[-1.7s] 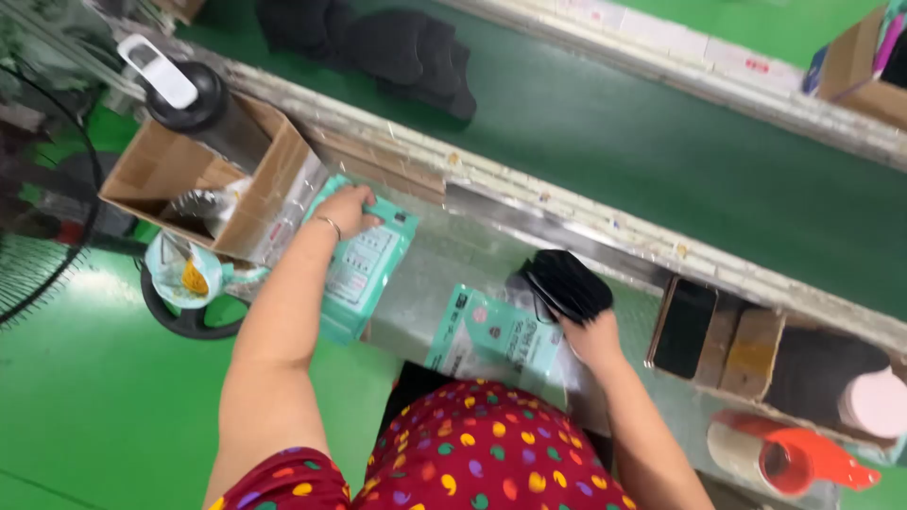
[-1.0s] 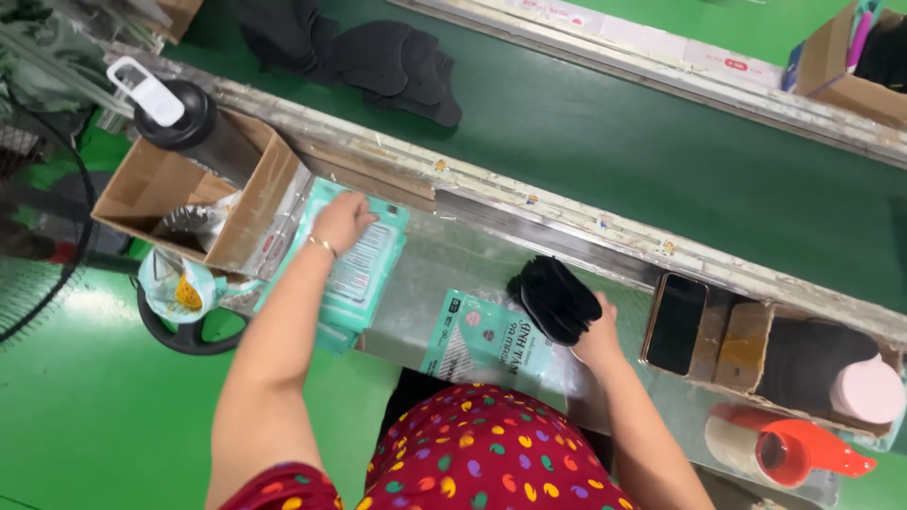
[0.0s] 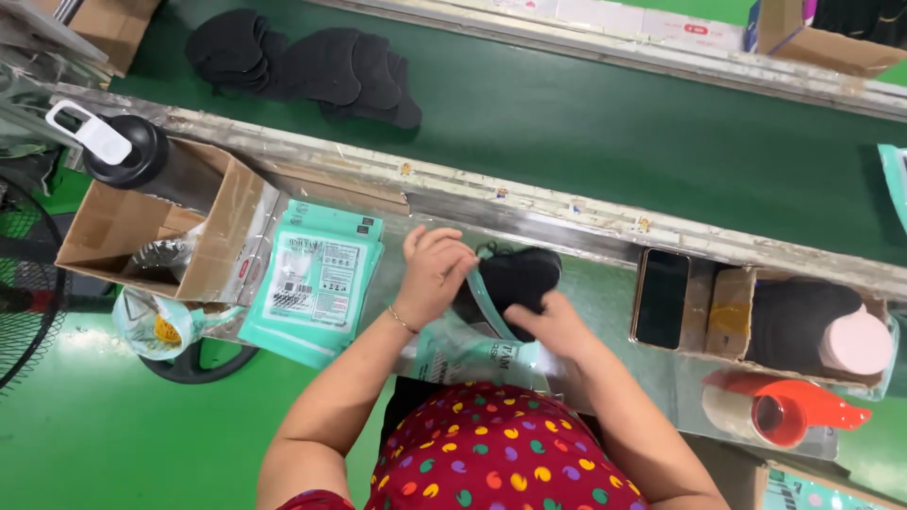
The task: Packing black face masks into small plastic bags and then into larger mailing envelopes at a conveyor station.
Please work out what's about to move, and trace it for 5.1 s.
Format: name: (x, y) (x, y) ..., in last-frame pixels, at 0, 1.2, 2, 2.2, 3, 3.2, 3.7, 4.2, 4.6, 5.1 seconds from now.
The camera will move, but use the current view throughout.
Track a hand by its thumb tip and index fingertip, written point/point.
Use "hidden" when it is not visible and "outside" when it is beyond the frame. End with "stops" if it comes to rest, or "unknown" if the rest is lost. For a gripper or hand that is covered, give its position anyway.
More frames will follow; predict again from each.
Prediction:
stack of black face masks: (516, 288) (486, 317) (880, 160) stops
stack of black face masks: (349, 74) (349, 74) (353, 75) (348, 65) (528, 273) (512, 304) (541, 283) (521, 284) (524, 281) (478, 333)
teal plastic mask bag: (475, 315) (490, 319) (839, 135) stops
teal plastic mask bag: (316, 279) (316, 279) (316, 279) (316, 279) (316, 279) (316, 279) (296, 283) (408, 253) (463, 290) (463, 315)
left hand: (474, 260)/(471, 263) (499, 282)/(488, 280) (393, 121)/(349, 56) (359, 104)/(355, 84) (510, 324)/(503, 233) (490, 293)/(504, 267) (338, 241)/(329, 230) (444, 290)/(457, 282) (475, 279)/(474, 259) (495, 288)/(495, 285)
right hand: (511, 314)/(505, 299) (515, 305)/(524, 302) (541, 295)/(543, 288) (545, 291)/(544, 284) (512, 309)/(584, 243) (504, 316)/(533, 258) (530, 307)/(519, 293) (503, 318)/(501, 293) (504, 304)/(504, 285) (483, 342)/(481, 326)

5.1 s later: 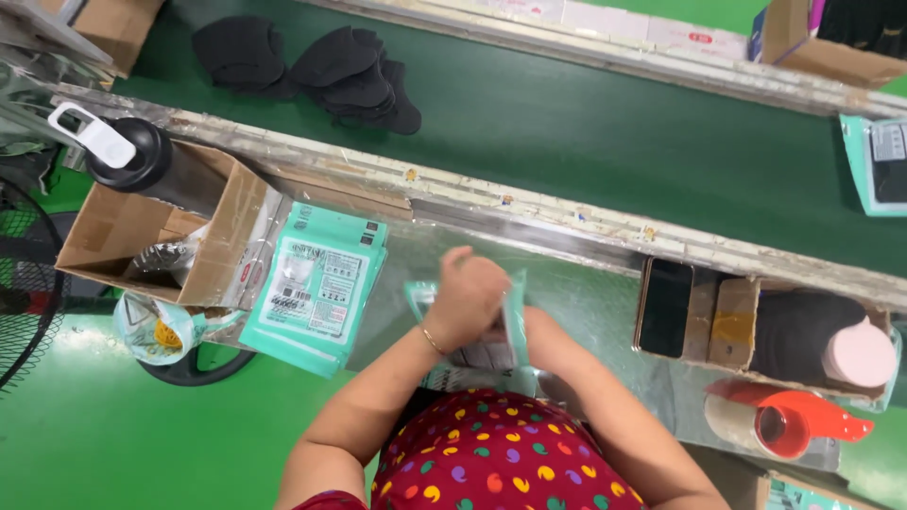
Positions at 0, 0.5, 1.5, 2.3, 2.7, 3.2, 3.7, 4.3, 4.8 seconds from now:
stack of black face masks: (482, 337) (477, 338) (838, 191) stops
stack of black face masks: (354, 78) (354, 78) (350, 59) (511, 268) (498, 314) (523, 278) (535, 259) (492, 289) (477, 343)
teal plastic mask bag: (471, 320) (485, 329) (781, 205) stops
teal plastic mask bag: (317, 283) (317, 283) (317, 283) (317, 283) (317, 283) (314, 276) (428, 263) (459, 314) (465, 333)
left hand: (500, 292)/(501, 289) (503, 298)/(497, 294) (382, 108)/(344, 58) (500, 309)/(492, 226) (453, 297)/(471, 275) (347, 244)/(334, 237) (457, 310)/(472, 299) (463, 260)/(460, 265) (516, 291)/(497, 294)
right hand: (488, 346)/(485, 329) (511, 305)/(510, 297) (542, 292)/(544, 286) (498, 315)/(561, 238) (507, 307)/(504, 274) (528, 297)/(525, 269) (516, 282)/(520, 263) (510, 311)/(503, 303) (503, 339)/(501, 327)

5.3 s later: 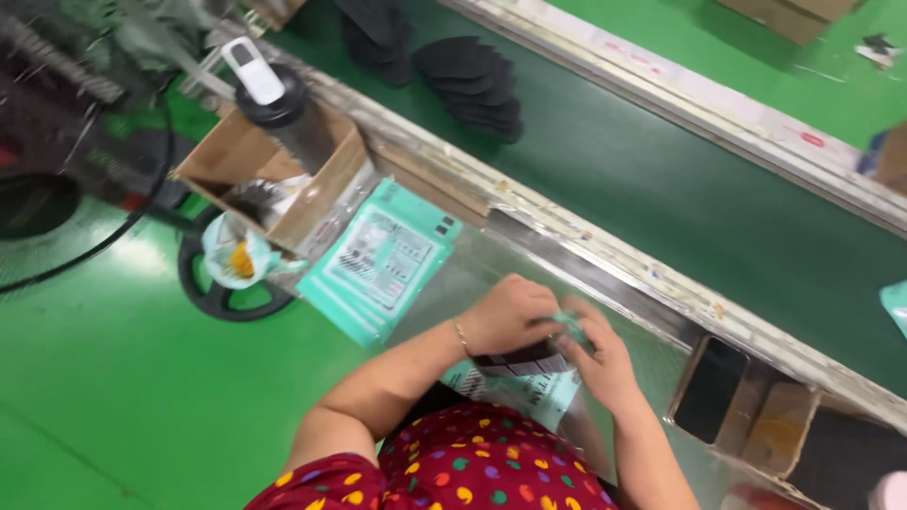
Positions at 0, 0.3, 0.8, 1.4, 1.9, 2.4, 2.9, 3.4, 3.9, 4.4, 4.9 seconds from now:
stack of black face masks: (517, 354) (515, 350) (516, 358) (548, 339) outside outside stops
stack of black face masks: (468, 85) (468, 85) (468, 85) (468, 85) (468, 85) (505, 111) (573, 312) (561, 344) (571, 331) (579, 332) (587, 325)
teal plastic mask bag: (523, 351) (524, 348) (526, 353) (546, 341) outside outside stops
teal plastic mask bag: (383, 259) (383, 259) (383, 259) (383, 259) (383, 259) (383, 259) (383, 259) (383, 259) (384, 257) (388, 251) (406, 252)
left hand: (558, 330)/(550, 321) (551, 324)/(542, 315) (551, 328)/(549, 323) (545, 317)/(543, 312) (485, 123)/(472, 90) (511, 148)/(519, 144) (555, 330)/(567, 263) (478, 282)/(492, 267) (417, 229)/(410, 203) (417, 227)/(410, 216) (434, 231)/(428, 226)
right hand: (562, 342)/(562, 330) (559, 341)/(560, 310) (560, 333)/(560, 325) (571, 340)/(583, 344) (728, 329)/(719, 324) (605, 329)/(621, 310) (557, 343)/(623, 290) (557, 335)/(562, 310) (569, 356)/(570, 335) (570, 351)/(566, 327) (580, 345)/(583, 322)

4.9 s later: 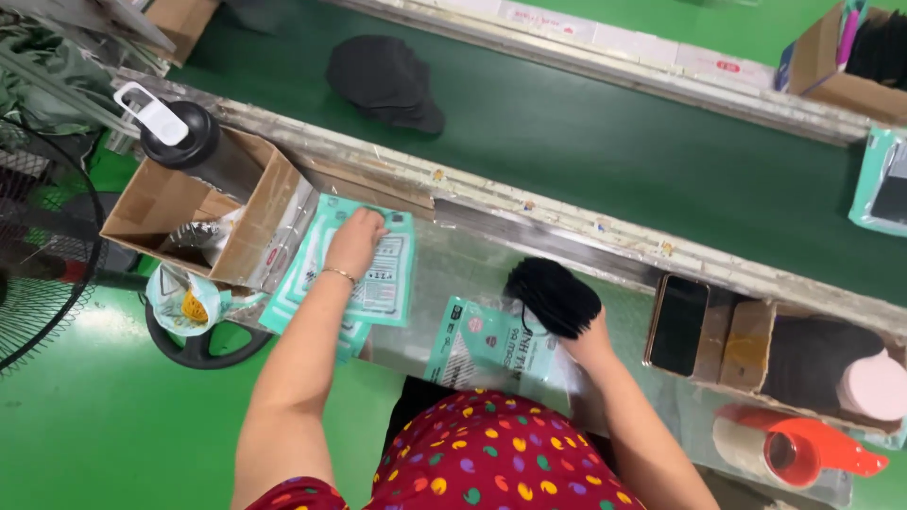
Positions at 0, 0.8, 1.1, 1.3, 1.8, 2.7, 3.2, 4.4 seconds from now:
stack of black face masks: (553, 296) (552, 297) (541, 275) (549, 285) (569, 284) (557, 312) (505, 366) (737, 233)
teal plastic mask bag: (361, 262) (362, 268) (463, 277) (500, 297) (509, 296) (513, 325) (498, 348) (750, 233)
left hand: (386, 235)/(378, 231) (390, 241)/(383, 237) (484, 294)/(483, 288) (501, 316)/(507, 312) (501, 313)/(507, 302) (512, 295)/(513, 273) (538, 315)/(540, 317) (461, 195)/(453, 167)
right hand: (550, 317)/(548, 294) (546, 312)/(543, 294) (525, 304)/(525, 300) (522, 316)/(520, 305) (539, 312)/(538, 301) (530, 340)/(532, 315) (505, 353)/(507, 342) (748, 295)/(742, 285)

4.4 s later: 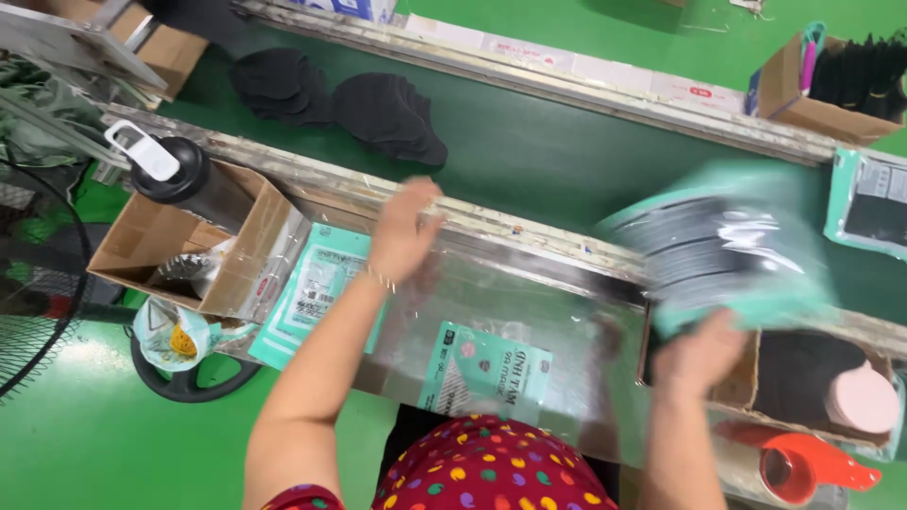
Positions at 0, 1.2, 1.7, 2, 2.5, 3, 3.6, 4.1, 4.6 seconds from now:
stack of black face masks: (709, 248) (901, 217) stops
stack of black face masks: (388, 116) (531, 311) (542, 327) (551, 314) (543, 331) (553, 301) (517, 325) (473, 359) (478, 374)
teal plastic mask bag: (720, 248) (886, 214) stops
teal plastic mask bag: (319, 293) (319, 293) (319, 293) (335, 296) (340, 289) (461, 290) (479, 346) (466, 356) (483, 372)
left hand: (445, 218)/(435, 192) (520, 364)/(522, 277) (407, 290)/(412, 278) (364, 263)/(356, 255) (363, 256)/(358, 251) (470, 340)/(485, 332) (490, 298)/(486, 286) (494, 305)/(497, 308) (511, 337)/(507, 331)
right hand: (724, 306)/(718, 298) (510, 338)/(549, 288) (528, 332)/(529, 308) (531, 337)/(534, 319) (533, 345)/(541, 322) (529, 319)/(530, 306) (503, 363)/(501, 331) (503, 369)/(501, 363) (519, 348)/(522, 327)

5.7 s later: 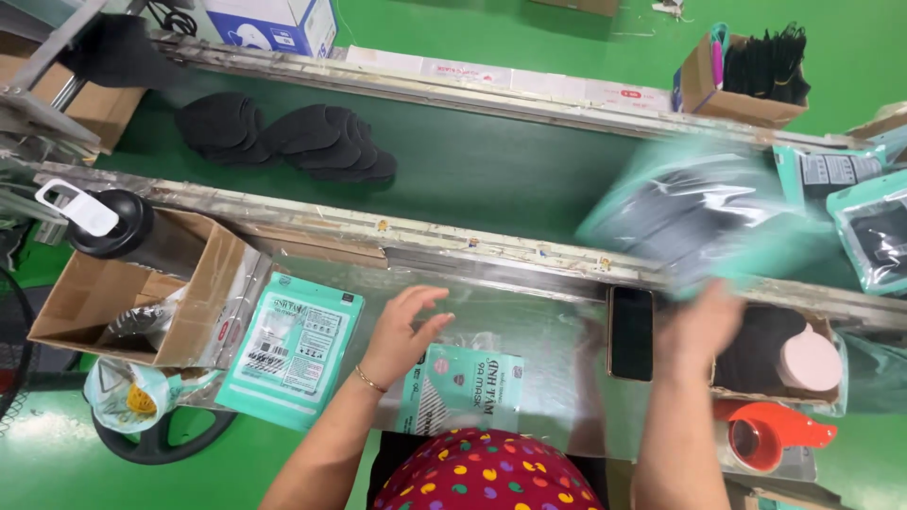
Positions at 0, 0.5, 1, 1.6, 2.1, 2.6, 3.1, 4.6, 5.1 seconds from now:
stack of black face masks: (701, 224) (896, 227) (896, 227) (896, 227) outside hidden hidden hidden hidden
stack of black face masks: (329, 142) (329, 142) (329, 142) (329, 142) (329, 142) (329, 142) (434, 141) (495, 308) (487, 301)
teal plastic mask bag: (704, 220) (906, 219) (906, 219) (906, 219) outside hidden hidden hidden hidden
teal plastic mask bag: (291, 348) (291, 348) (291, 348) (291, 348) (291, 348) (291, 348) (291, 348) (290, 327) (368, 291)
left hand: (449, 319)/(445, 293) (487, 337)/(498, 317) (499, 334)/(510, 315) (487, 326)/(490, 317) (496, 321)/(500, 313) (524, 307)/(527, 298) (460, 188)/(446, 134) (331, 294)/(321, 284) (413, 311)/(417, 302)
right hand: (713, 279)/(698, 278) (493, 337)/(493, 333) (504, 335)/(505, 328) (705, 186)/(692, 166) (884, 240)/(897, 243) (532, 350)/(520, 322) (497, 335)/(493, 318) (494, 340)/(487, 323) (491, 341)/(475, 320)

